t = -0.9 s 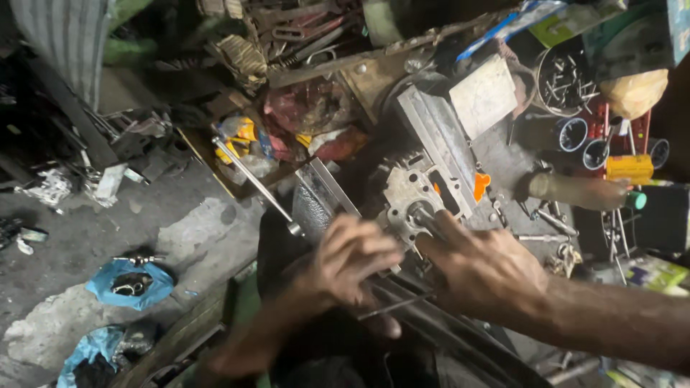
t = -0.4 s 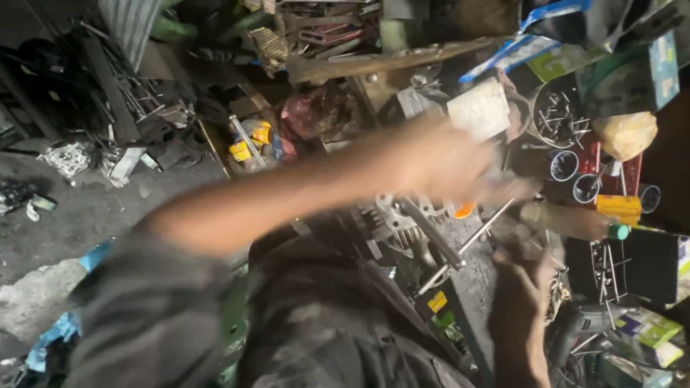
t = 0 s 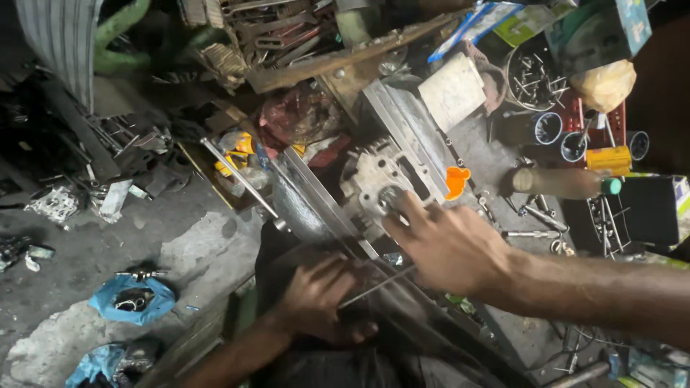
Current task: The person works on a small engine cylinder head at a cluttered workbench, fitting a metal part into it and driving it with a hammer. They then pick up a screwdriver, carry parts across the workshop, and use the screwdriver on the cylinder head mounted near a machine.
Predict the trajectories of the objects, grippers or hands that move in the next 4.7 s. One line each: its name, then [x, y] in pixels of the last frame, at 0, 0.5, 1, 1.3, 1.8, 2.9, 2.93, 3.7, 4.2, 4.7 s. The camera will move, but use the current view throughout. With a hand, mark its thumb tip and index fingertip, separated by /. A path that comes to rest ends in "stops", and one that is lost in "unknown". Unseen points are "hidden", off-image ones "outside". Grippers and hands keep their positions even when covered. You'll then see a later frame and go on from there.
metal T-handle wrench: [415, 262] [455, 257] [417, 260] [408, 273] [450, 243] [450, 248] [452, 248] [412, 261] [440, 245] [410, 277]
left hand: [384, 315]/[367, 262] [533, 210]/[519, 211] [380, 308]/[372, 296] [382, 308]/[369, 241] [539, 167]/[515, 127] [554, 159]/[533, 135] [533, 160]/[497, 146] [399, 253]/[396, 192] [467, 217]/[412, 207] [387, 326]/[384, 264]
right hand: [424, 254]/[400, 216] [437, 230]/[426, 209] [436, 257]/[404, 220] [416, 269]/[403, 232] [447, 237]/[456, 199] [436, 240]/[448, 205] [454, 237]/[469, 199] [398, 259]/[381, 213] [506, 229]/[536, 177] [414, 279]/[394, 228]

